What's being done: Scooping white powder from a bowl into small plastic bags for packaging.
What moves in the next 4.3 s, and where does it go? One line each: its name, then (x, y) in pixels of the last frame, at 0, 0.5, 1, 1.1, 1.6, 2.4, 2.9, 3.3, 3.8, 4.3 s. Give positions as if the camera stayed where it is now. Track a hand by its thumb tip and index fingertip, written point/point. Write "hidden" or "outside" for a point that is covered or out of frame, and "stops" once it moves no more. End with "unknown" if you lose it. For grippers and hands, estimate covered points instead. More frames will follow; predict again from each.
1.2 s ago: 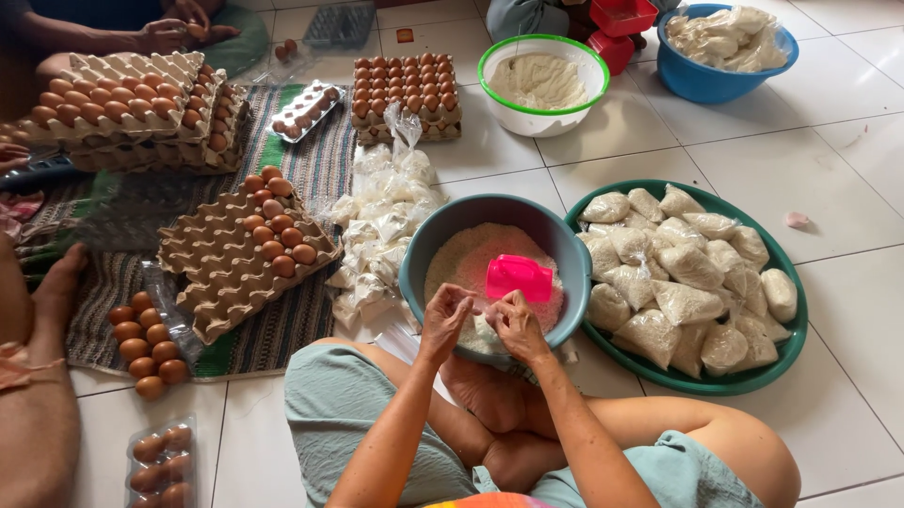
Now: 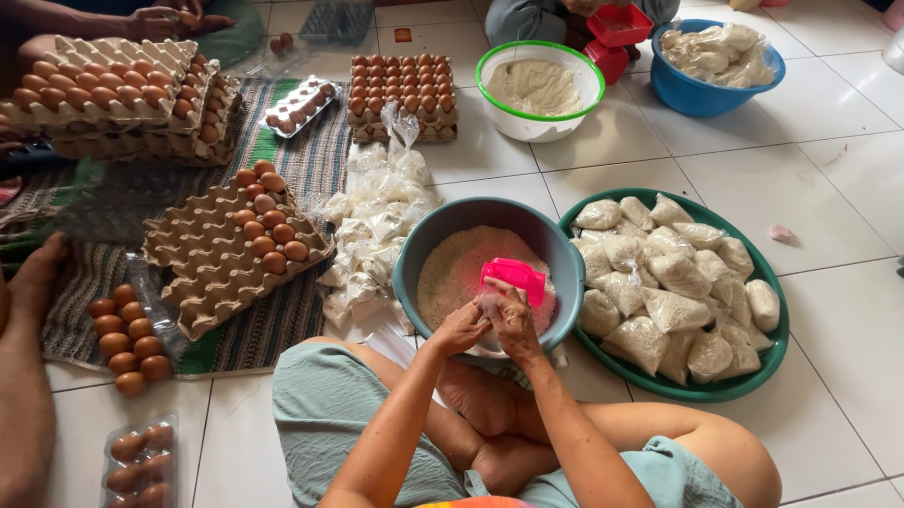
left hand: (495, 319)/(495, 309) (498, 317)/(494, 324) (494, 317)/(489, 323) (503, 319)/(495, 328) (496, 320)/(492, 328) (499, 324)/(493, 328) (496, 323)/(489, 329) (500, 327)/(489, 328) (495, 331)/(487, 324) (495, 328)/(493, 321)
right hand: (484, 300)/(477, 305) (532, 273)/(517, 276) (483, 315)/(477, 290) (484, 303)/(481, 299) (527, 278)/(510, 285) (493, 299)/(493, 297) (528, 279)/(529, 273) (505, 325)/(479, 296) (492, 313)/(480, 301) (505, 328)/(485, 281)

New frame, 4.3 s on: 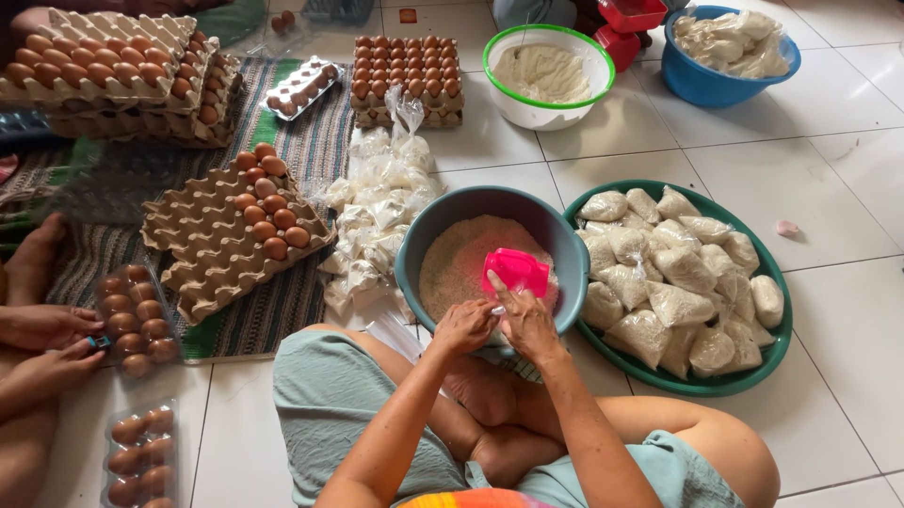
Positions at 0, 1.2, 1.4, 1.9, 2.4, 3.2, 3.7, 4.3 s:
right hand: (508, 320)/(489, 272) (503, 318)/(487, 279) (509, 312)/(494, 288) (511, 293)/(504, 284) (492, 309)/(486, 290) (517, 289)/(514, 276) (504, 321)/(490, 292) (500, 304)/(491, 289)

